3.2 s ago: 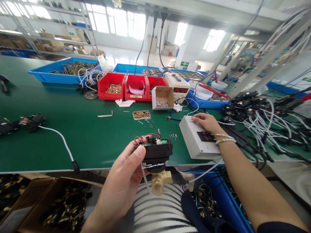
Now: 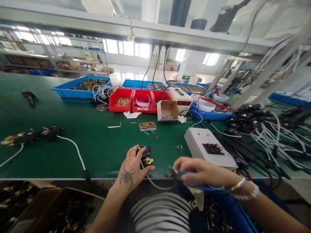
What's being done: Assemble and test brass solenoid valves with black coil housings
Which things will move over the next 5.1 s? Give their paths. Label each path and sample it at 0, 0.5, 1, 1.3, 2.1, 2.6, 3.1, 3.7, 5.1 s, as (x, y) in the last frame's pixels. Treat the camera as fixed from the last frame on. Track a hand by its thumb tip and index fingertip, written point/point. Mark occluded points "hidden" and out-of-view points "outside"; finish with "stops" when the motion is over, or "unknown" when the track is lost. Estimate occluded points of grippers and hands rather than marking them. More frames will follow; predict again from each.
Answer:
black actuator with brass valve attached: (146, 156) (153, 156) (154, 158) (154, 158) (155, 158) (155, 158) (156, 157) (156, 157) (161, 166)
blue-handled cutting pliers: (182, 173) (187, 177) (164, 159) (164, 160) (174, 163) (172, 158) (193, 150) (189, 149) hidden
left hand: (150, 163)/(145, 149) (156, 163)/(149, 155) (158, 165)/(151, 159) (158, 165)/(151, 160) (157, 166)/(150, 160) (158, 166)/(150, 161) (158, 166)/(150, 161) (158, 166)/(150, 161) (166, 179)/(159, 167)
right hand: (178, 174)/(180, 177) (178, 183)/(173, 176) (156, 164)/(154, 156) (156, 164)/(154, 158) (176, 167)/(174, 160) (179, 159)/(172, 153) (182, 154)/(178, 148) (181, 152)/(176, 149) (168, 162)/(159, 148)

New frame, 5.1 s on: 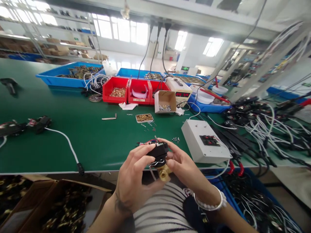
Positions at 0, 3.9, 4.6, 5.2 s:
white test cable with black connector: (220, 174) hidden (239, 176) (237, 176)
left hand: (163, 172)/(156, 160) (127, 152)/(132, 151) (175, 173)/(174, 169) (173, 175)/(170, 179)

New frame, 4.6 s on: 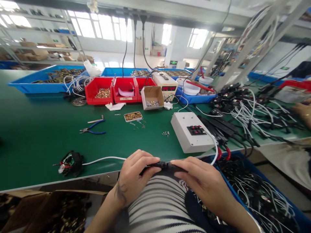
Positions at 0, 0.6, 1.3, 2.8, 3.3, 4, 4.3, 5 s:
black actuator housing with white cable: (71, 164) (71, 164) (71, 164) (148, 170) (151, 173) (153, 176) (152, 176) (137, 158)
white test cable with black connector: (214, 159) (211, 159) (198, 163) stops
left hand: (160, 166)/(159, 162) (156, 168)/(156, 172) (151, 157)/(151, 152) (164, 193)/(148, 158) (163, 194)/(149, 161) (165, 200)/(151, 164) (164, 201)/(150, 161) (131, 152)/(138, 149)
right hand: (178, 170)/(171, 165) (177, 175)/(169, 167) (172, 149)/(170, 146) (184, 110)/(184, 117) (183, 113)/(184, 116) (182, 114)/(184, 116) stops

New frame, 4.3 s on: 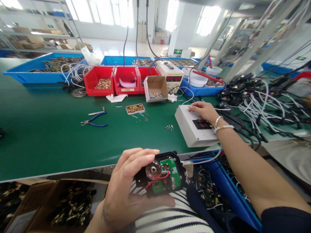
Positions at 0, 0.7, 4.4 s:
black actuator housing with white cable: (160, 174) (143, 153) (139, 133)
left hand: (170, 197)/(156, 156) (135, 147)/(142, 143) (97, 153)/(89, 146)
right hand: (187, 107)/(189, 109) (185, 107)/(189, 109) (110, 155)/(111, 141)

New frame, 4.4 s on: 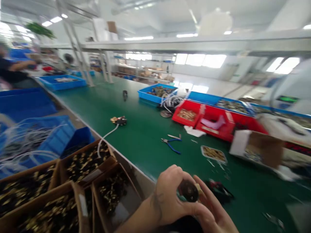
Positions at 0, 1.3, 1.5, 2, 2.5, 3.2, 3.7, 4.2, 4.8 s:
black actuator housing with white cable: (220, 191) (220, 191) (220, 191) (218, 190) (255, 226) outside outside outside outside
brass valve body with black collar: (190, 191) outside outside outside outside outside outside outside outside
left hand: (215, 213)/(191, 185) outside outside (228, 199)/(219, 181) (245, 215)/(242, 195) (231, 209)/(236, 187) outside/(219, 211) outside outside
right hand: (208, 213)/(195, 185) outside outside outside outside outside outside outside unknown

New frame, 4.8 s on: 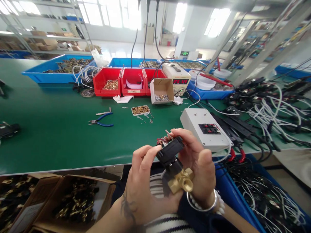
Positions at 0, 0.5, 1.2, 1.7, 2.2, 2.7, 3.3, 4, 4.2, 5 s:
black actuator housing with white cable: (170, 150) (168, 154) (171, 158) (176, 160) (181, 163) (177, 160) (158, 147) (138, 155) (89, 140) (135, 138)
brass valve body with black collar: (180, 178) (179, 178) (185, 184) (186, 186) (188, 189) (187, 188) (168, 169) (157, 168) (169, 175) (166, 176)
left hand: (174, 180)/(158, 145) (175, 179)/(166, 147) (179, 181)/(168, 150) (186, 185)/(165, 148) (191, 193)/(165, 153) (190, 187)/(169, 155) (169, 174)/(146, 144) (127, 149)/(127, 135) (67, 134)/(82, 131) (133, 131)/(130, 128)

